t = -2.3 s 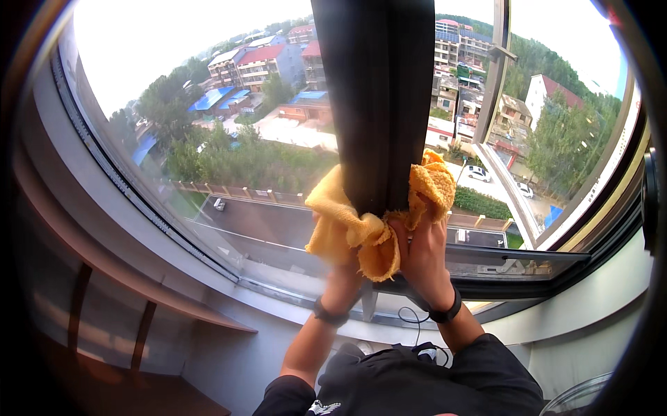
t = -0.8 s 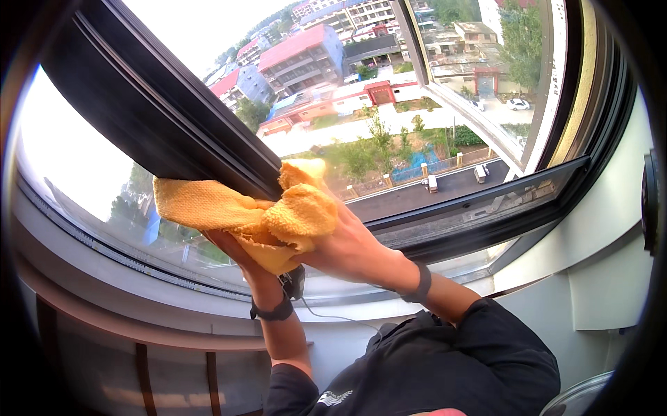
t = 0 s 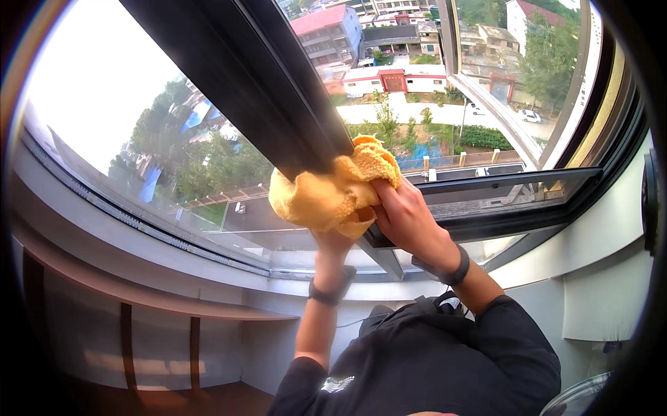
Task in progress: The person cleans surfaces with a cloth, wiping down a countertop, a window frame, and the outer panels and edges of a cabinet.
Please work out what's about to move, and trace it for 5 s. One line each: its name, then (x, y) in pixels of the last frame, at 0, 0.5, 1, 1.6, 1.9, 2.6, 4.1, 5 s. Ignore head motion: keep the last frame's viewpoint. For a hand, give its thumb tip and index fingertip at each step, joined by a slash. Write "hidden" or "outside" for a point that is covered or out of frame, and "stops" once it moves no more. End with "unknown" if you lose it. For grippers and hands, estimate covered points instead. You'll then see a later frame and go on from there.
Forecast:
yellow cloth: (333, 190) (337, 157) (361, 204) (335, 98) (370, 175) (301, 78) (352, 123) (377, 179)
left hand: (366, 205)/(339, 178) (333, 181)/(321, 161) (309, 220)/(304, 213) (348, 131)/(282, 92) (375, 192)/(336, 160) (327, 111)/(281, 62) (358, 159)/(329, 116) (379, 200)/(362, 172)
right hand: (367, 203)/(362, 170) (353, 157)/(369, 138) (419, 164)/(453, 123) (365, 90)/(402, 44) (389, 168)/(422, 140) (301, 117)/(326, 41) (364, 151)/(396, 105) (377, 194)/(416, 171)

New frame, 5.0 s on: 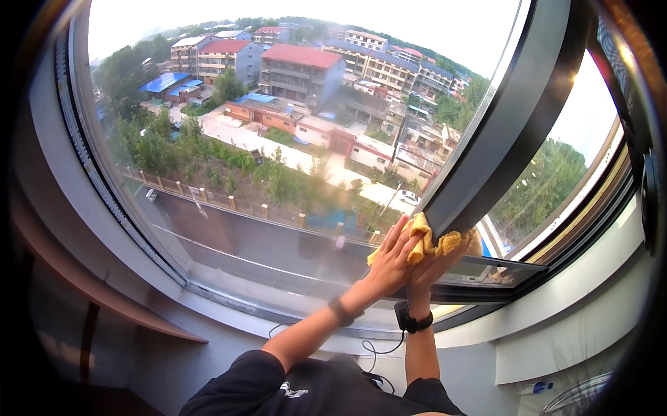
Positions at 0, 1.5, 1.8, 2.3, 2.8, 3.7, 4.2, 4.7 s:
yellow cloth: (429, 239) (415, 264) (415, 262) (420, 272) (415, 311) outside outside (431, 412)
left hand: (417, 256)/(423, 231) outside outside (438, 361)/(449, 348) (391, 347)/(402, 329) (395, 402)/(412, 392) (424, 401)/(443, 388) (421, 407)/(436, 397)
right hand: (426, 251)/(465, 243) (431, 254)/(461, 245) (433, 254)/(458, 244) (437, 264)/(454, 253) (426, 327)/(450, 307) outside outside outside

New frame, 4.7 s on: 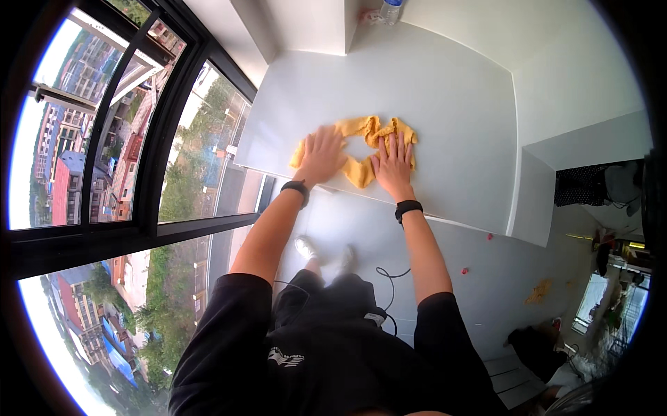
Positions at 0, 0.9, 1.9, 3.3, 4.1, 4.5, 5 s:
yellow cloth: (360, 144) (334, 140) (274, 148) (398, 173) (284, 145) (277, 160) (279, 134)
left hand: (344, 159)/(338, 135) (327, 150)/(326, 129) (265, 168)/(267, 138) (381, 196)/(389, 162) (281, 146)/(279, 135) (260, 141)/(260, 138) (264, 127)/(262, 118)
right hand: (372, 158)/(381, 138) (341, 154)/(341, 136) (288, 172)/(280, 152) (403, 201)/(415, 175) (281, 164)/(286, 147) (286, 154)/(277, 145) (307, 150)/(303, 145)

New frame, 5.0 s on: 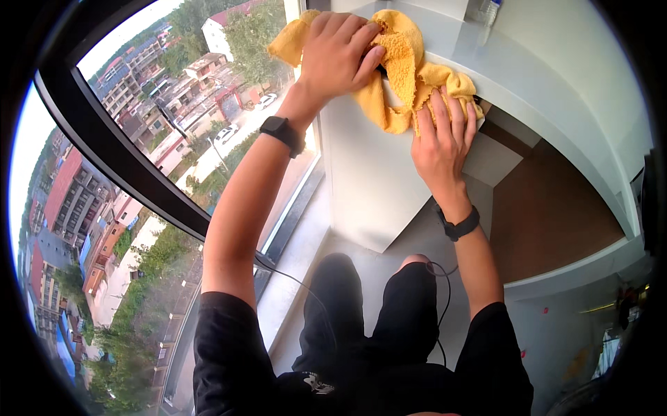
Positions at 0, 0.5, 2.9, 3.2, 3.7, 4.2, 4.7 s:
yellow cloth: (394, 68) (392, 74) (320, 95) (303, 123) (264, 152) (254, 168) (236, 160)
white cabinet door: (373, 175) (381, 183) (325, 226) (328, 239) (331, 232) (318, 180) (308, 179)
left hand: (377, 43)/(379, 30) (391, 79)/(391, 68) (285, 54)/(317, 64) (301, 98)/(300, 135) (256, 154)/(239, 134) (232, 205)/(173, 175) (200, 161)/(181, 113)
right hand: (425, 117)/(423, 103) (416, 91)/(420, 89) (303, 58)/(315, 30) (314, 48)/(310, 59) (304, 43)/(291, 59) (300, 66)/(297, 75) (289, 60)/(287, 72)

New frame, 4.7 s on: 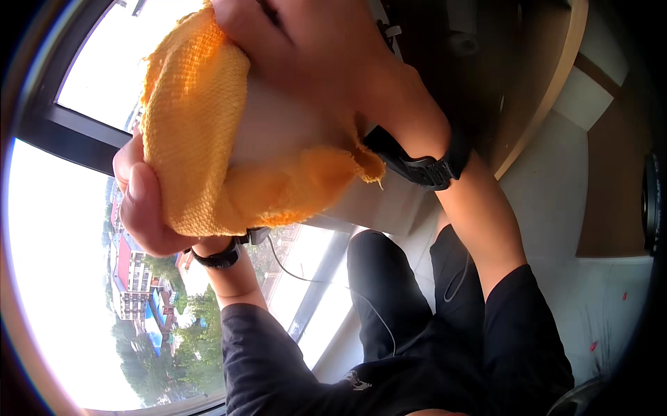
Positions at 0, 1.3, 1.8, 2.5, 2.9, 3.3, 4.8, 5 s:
yellow cloth: (208, 146) (312, 80) (291, 94) (299, 108) (346, 177) (142, 70) (380, 189) (362, 179)
white cabinet door: (323, 146) (350, 160) (335, 163) (333, 151) stops
left hand: (159, 166)/(135, 117) (301, 79)/(294, 65) (267, 79)/(264, 48) (313, 146)/(309, 124) (345, 207)/(346, 191) (245, 66)/(236, 36) (372, 207)/(379, 189) (352, 207)/(356, 191)
right hand: outside/(252, 7) (312, 24)/(339, 3) (316, 138)/(303, 91) (331, 107)/(315, 91) (364, 180)/(360, 169) (275, 7)/outside (404, 179)/(395, 179) (391, 168)/(378, 162)

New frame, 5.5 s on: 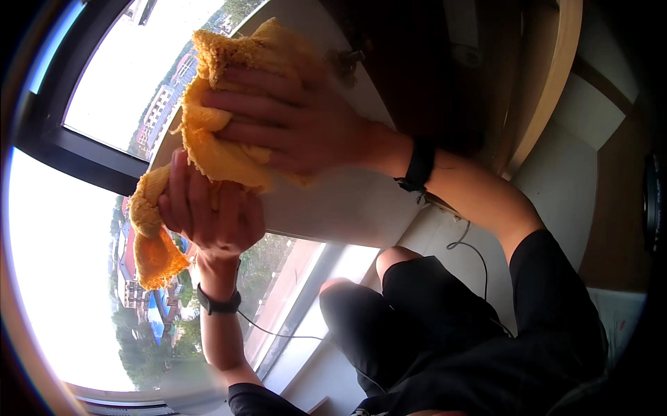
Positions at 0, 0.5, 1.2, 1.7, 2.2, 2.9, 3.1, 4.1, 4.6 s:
yellow cloth: (214, 140) (162, 134) (144, 115) (203, 33) (366, 372) (537, 70) (529, 82) (505, 37) outside
white cabinet door: (328, 182) (285, 181) (158, 337) (244, 376) outside (455, 133) (465, 109) (442, 120) (424, 120)
left hand: (235, 183)/(233, 173) (150, 179)/(129, 144) (110, 173)/(87, 134) (195, 171)/(79, 120) (469, 370)/outside (548, 121)/(548, 84) (542, 116)/(535, 80) (480, 80)/(478, 51) outside
right hand: (256, 151)/(218, 138) (185, 103)/(162, 65) (113, 0)/outside outside unknown

